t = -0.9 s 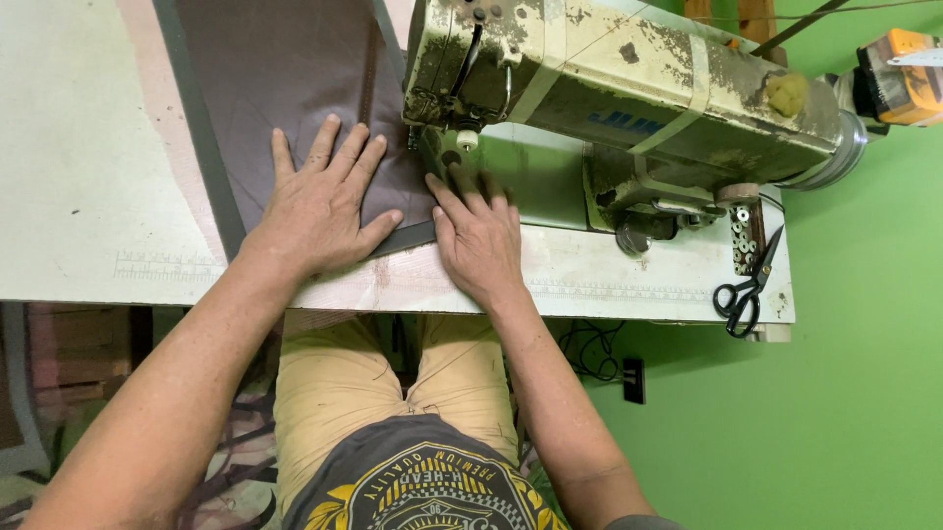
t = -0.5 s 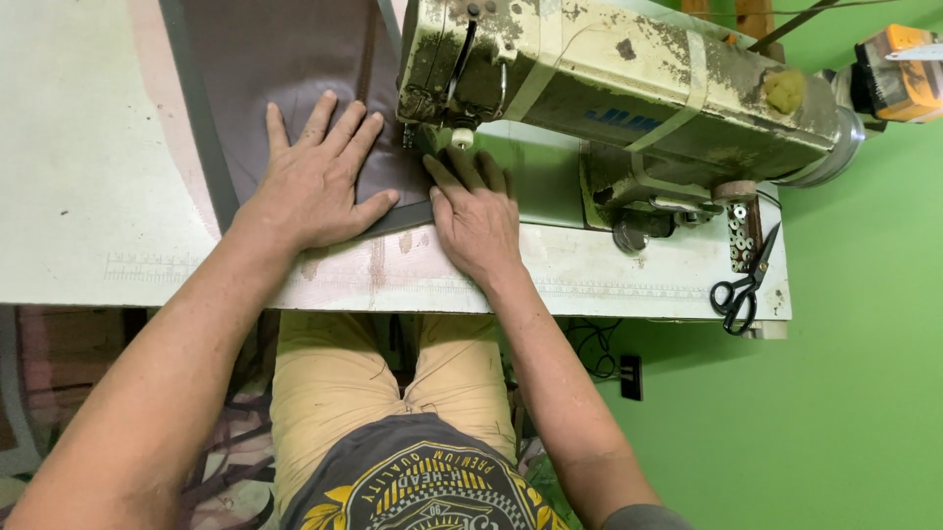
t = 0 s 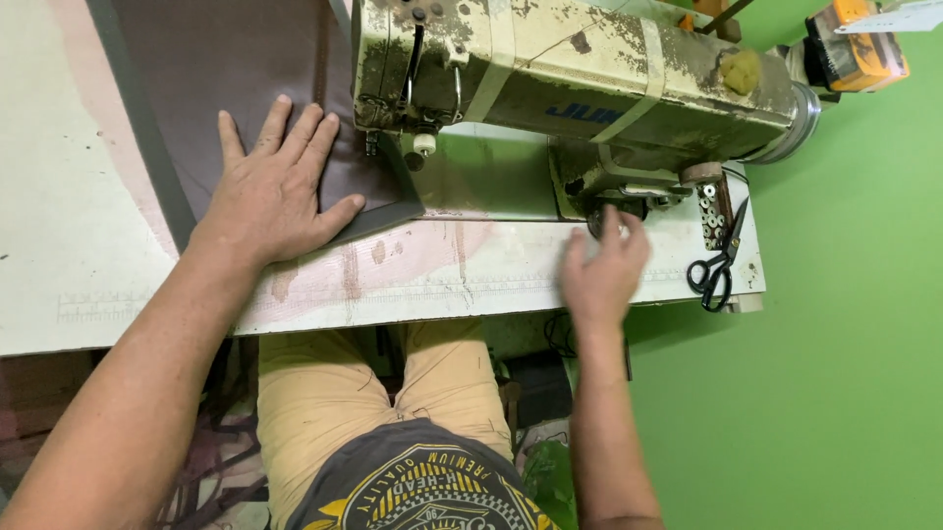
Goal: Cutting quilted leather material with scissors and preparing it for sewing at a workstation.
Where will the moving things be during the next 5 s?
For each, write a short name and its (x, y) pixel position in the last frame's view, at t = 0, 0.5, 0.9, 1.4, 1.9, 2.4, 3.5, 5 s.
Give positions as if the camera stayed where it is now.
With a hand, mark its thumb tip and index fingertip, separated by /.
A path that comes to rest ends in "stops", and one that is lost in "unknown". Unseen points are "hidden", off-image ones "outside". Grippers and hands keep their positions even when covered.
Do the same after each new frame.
brown leather panel with gray trim: (243, 88) (241, 88) (240, 96) (241, 96) (235, 89) (235, 52) (146, 314) (334, 306)
silver sewing machine handwheel: (796, 122) (796, 122) (796, 122) (796, 122) (796, 122) (796, 122) (796, 122) (809, 101)
left hand: (363, 195)/(333, 114) (347, 210)/(337, 138) (334, 208)/(330, 146) (334, 206)/(334, 145) (332, 205)/(336, 145) (337, 148)/(333, 89) (324, 214)/(324, 194) (367, 205)/(340, 141)
right hand: (572, 228)/(605, 203) (511, 230)/(514, 198) (389, 188)/(368, 151) (396, 237)/(379, 205) (409, 219)/(396, 187) (407, 179)/(411, 170) (369, 195)/(398, 205) (821, 54)/(802, 62)

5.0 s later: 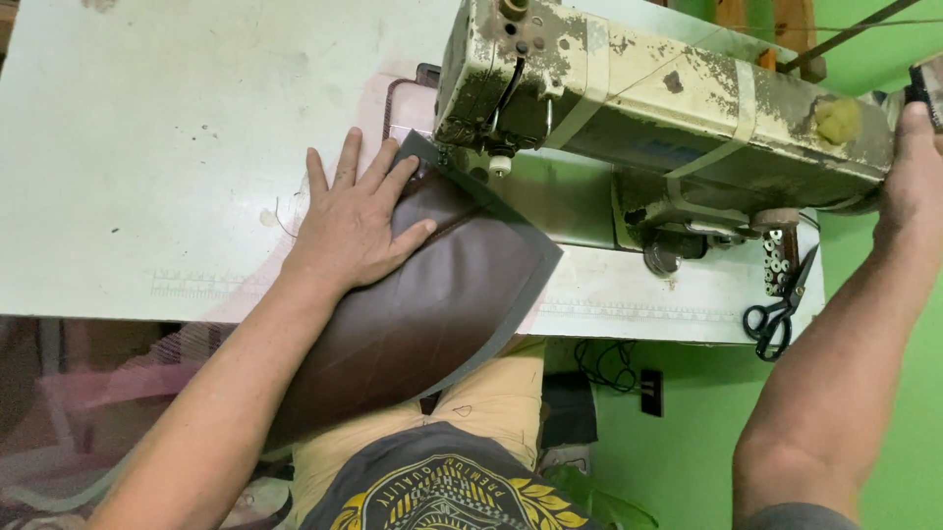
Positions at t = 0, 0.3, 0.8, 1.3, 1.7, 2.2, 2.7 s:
brown leather panel with gray trim: (390, 312) (394, 317) (403, 318) (410, 315) (414, 318) (414, 317) (408, 323)
silver sewing machine handwheel: (902, 155) (891, 168) (895, 167) (894, 169) stops
left hand: (434, 220)/(415, 156) (433, 223)/(412, 157) (448, 215)/(427, 155) (454, 213)/(424, 152) (457, 210)/(423, 151) (460, 214)/(421, 150) (445, 237)/(427, 194)
right hand: (922, 107)/(897, 112) (902, 180)/(879, 174) (913, 142)/(887, 132) (919, 148)/(898, 170) (884, 202)/(876, 194) (860, 210)/(856, 212) (444, 391)/(465, 344)

